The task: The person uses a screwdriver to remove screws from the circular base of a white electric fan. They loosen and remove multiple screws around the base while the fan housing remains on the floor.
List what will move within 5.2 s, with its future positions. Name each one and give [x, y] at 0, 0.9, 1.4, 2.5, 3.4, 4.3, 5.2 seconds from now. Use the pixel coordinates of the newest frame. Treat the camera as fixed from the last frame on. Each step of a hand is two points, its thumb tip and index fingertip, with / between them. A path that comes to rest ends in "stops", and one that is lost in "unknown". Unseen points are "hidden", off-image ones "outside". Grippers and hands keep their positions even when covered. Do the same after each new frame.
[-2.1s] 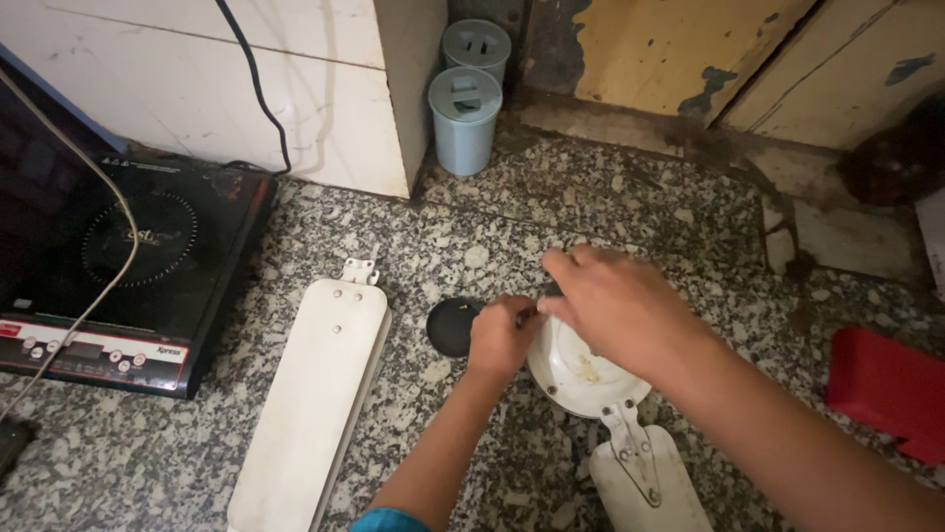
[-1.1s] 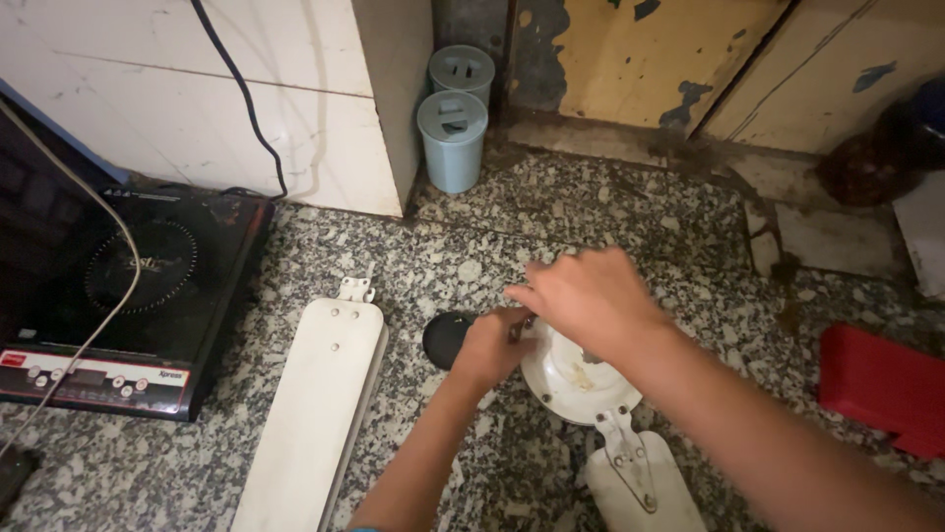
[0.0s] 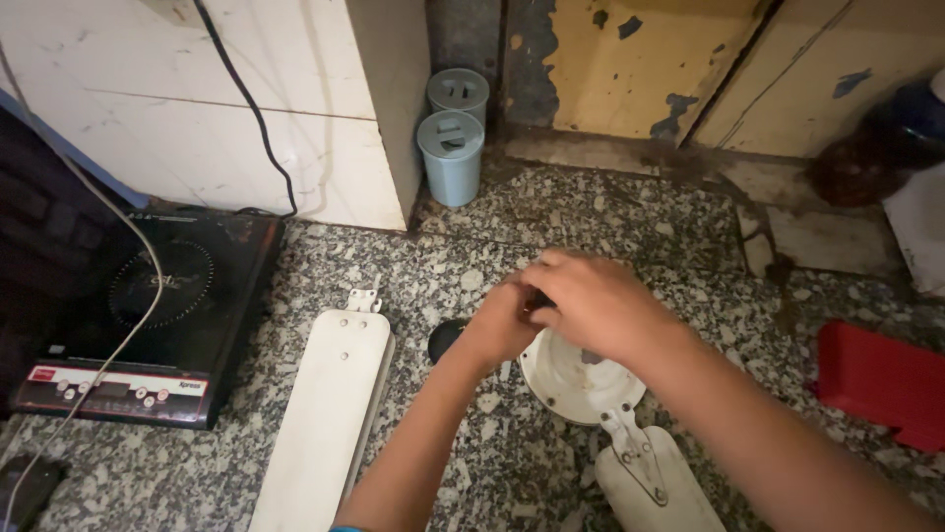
left hand: [551, 317]/[550, 292] [546, 322]/[546, 306] [545, 321]/[533, 307] [549, 319]/[545, 302] [548, 320]/[544, 310] stops
right hand: [531, 317]/[525, 286] [521, 302]/[554, 282] [531, 315]/[511, 284] [538, 322]/[525, 295] [539, 308]/[565, 282] [537, 316]/[523, 288] [542, 317]/[585, 306]

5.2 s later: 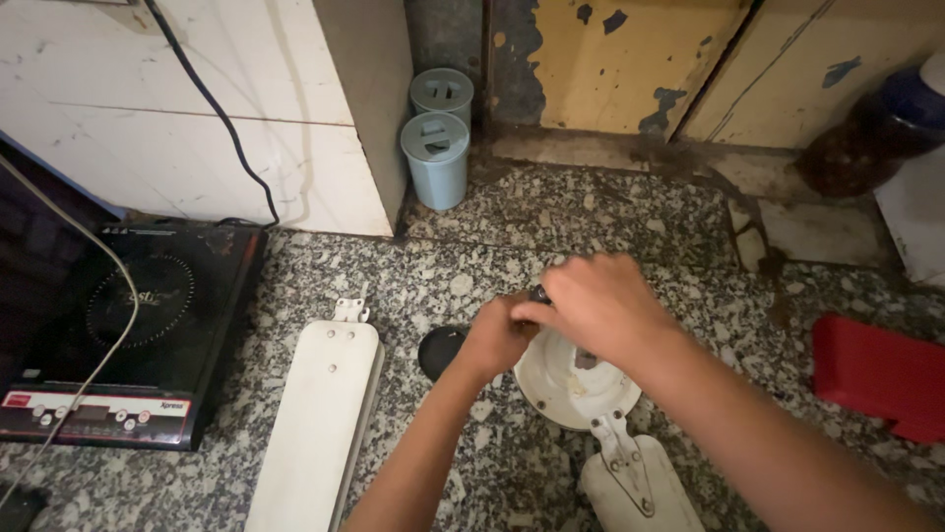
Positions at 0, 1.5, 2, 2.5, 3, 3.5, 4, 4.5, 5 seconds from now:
black-handled screwdriver: [537, 297] [533, 320] [534, 336] [529, 339] [533, 338] [538, 337] [582, 341] [584, 358] [589, 364]
left hand: [536, 326]/[532, 318] [528, 336]/[510, 300] [543, 384]/[524, 361] [547, 385]/[529, 366] [548, 386]/[526, 370] [540, 380]/[523, 363] [448, 338]/[448, 332] [456, 339]/[454, 333] [471, 336]/[472, 328]
right hand: [536, 323]/[578, 311] [584, 322]/[558, 309] [581, 354]/[576, 346] [574, 337]/[574, 335] [561, 348]/[565, 348] [558, 357]/[553, 346] [590, 362]/[584, 337] [594, 380]/[587, 360] [595, 383]/[590, 365]

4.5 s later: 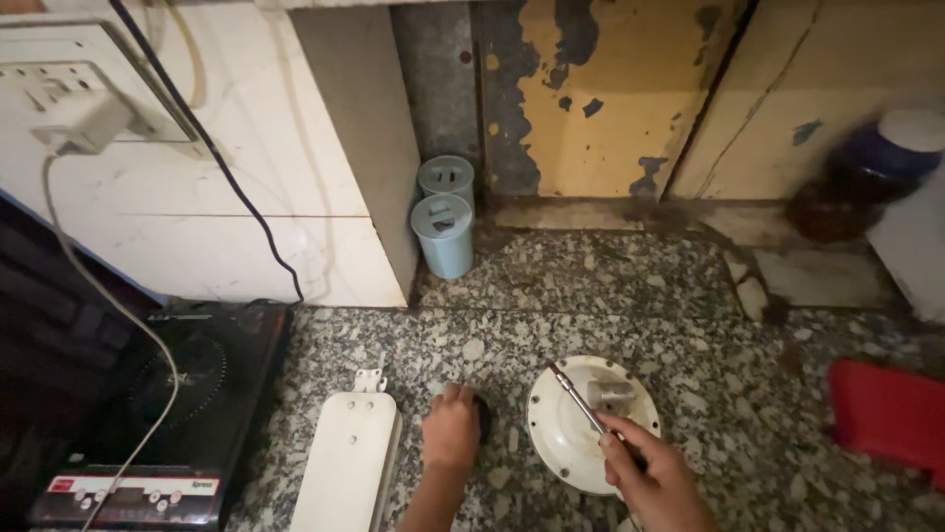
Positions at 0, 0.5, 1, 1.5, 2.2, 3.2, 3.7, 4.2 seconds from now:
black-handled screwdriver: [595, 421] [599, 427] [606, 443] [606, 451] stops
left hand: [471, 406]/[468, 400] [484, 403]/[485, 394] [522, 425]/[522, 413] [529, 427]/[528, 417] [529, 427]/[529, 417] [533, 415]/[526, 412] [529, 414]/[527, 414] [536, 425]/[530, 405]
right hand: [606, 444]/[599, 422] [606, 447]/[602, 429] [614, 465]/[610, 446] [613, 474]/[608, 454] [611, 475]/[603, 454] [610, 480]/[598, 458] [607, 476]/[599, 457] [612, 475]/[606, 456]

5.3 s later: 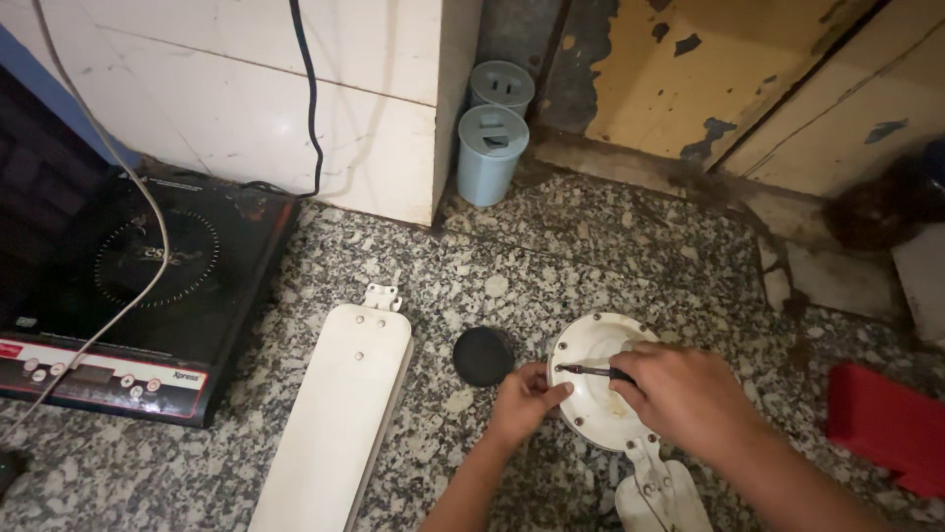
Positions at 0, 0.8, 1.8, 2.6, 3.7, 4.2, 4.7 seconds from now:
black-handled screwdriver: [602, 372] [601, 372] [585, 368] [579, 371] hidden hidden [579, 335]
left hand: [568, 387]/[561, 379] [570, 388]/[562, 377] [570, 389]/[560, 378] [572, 387]/[554, 344] [590, 365]/[588, 343] [585, 359]/[583, 339] [589, 359]/[578, 343]
right hand: [617, 392]/[617, 374] [616, 393]/[617, 374] [598, 382]/[601, 362] [571, 332]/[614, 354] [590, 360]/[612, 347] [594, 357]/[602, 319] [595, 363]/[608, 334]

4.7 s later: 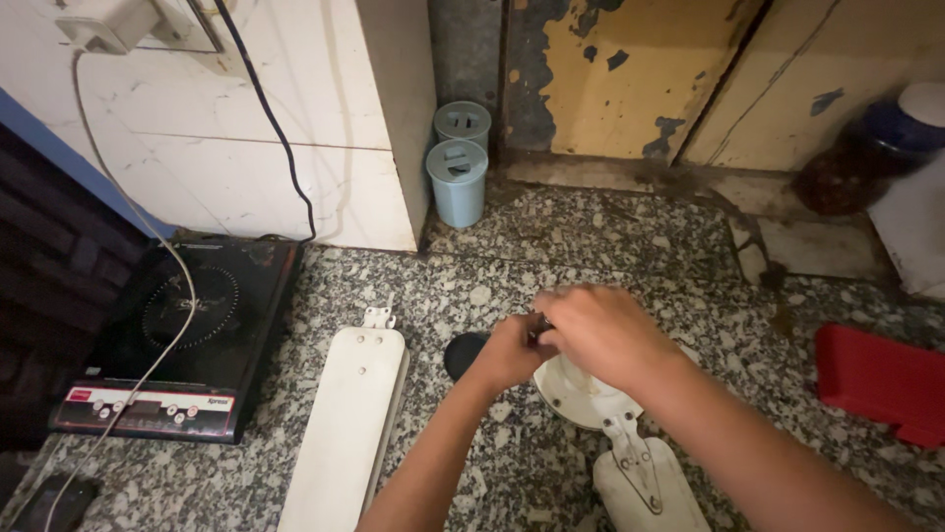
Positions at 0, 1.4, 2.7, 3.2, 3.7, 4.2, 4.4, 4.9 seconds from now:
right hand: [542, 346]/[551, 319] [547, 347]/[542, 321] [531, 350]/[554, 322] [540, 354]/[533, 307] [540, 346]/[545, 317] [540, 341]/[557, 321] [543, 352]/[529, 304] [543, 343]/[531, 323]

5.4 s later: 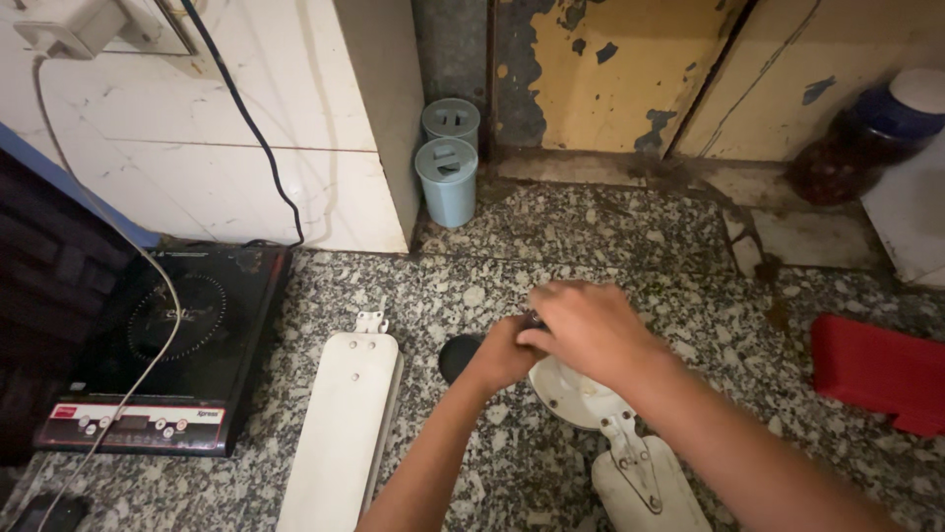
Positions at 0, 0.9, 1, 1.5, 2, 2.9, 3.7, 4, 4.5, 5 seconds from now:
black-handled screwdriver: [533, 322] [536, 322] [538, 328] [531, 353] [540, 354] [557, 356] [722, 374] [744, 442] [689, 486] [610, 435]
white fan motor housing with attached blade: [582, 396] [582, 396] [582, 396] [582, 396] [582, 396] [582, 396] [626, 409] [599, 403] [647, 508] [609, 444]
left hand: [551, 349]/[546, 335] [557, 351]/[555, 337] [555, 353]/[552, 334] [548, 382]/[539, 366] [552, 388]/[534, 372] [549, 381]/[532, 364] [572, 455]/[566, 434] [526, 485]/[525, 463] [507, 513]/[442, 449] [509, 491]/[486, 419]
right hand: [525, 341]/[546, 313] [534, 341]/[563, 323] [539, 352]/[542, 315] [565, 346]/[557, 338] [566, 365]/[562, 363] [569, 374]/[577, 361] [733, 391]/[729, 355] [776, 463]/[736, 458] [728, 510]/[703, 491] [631, 447]/[618, 429]

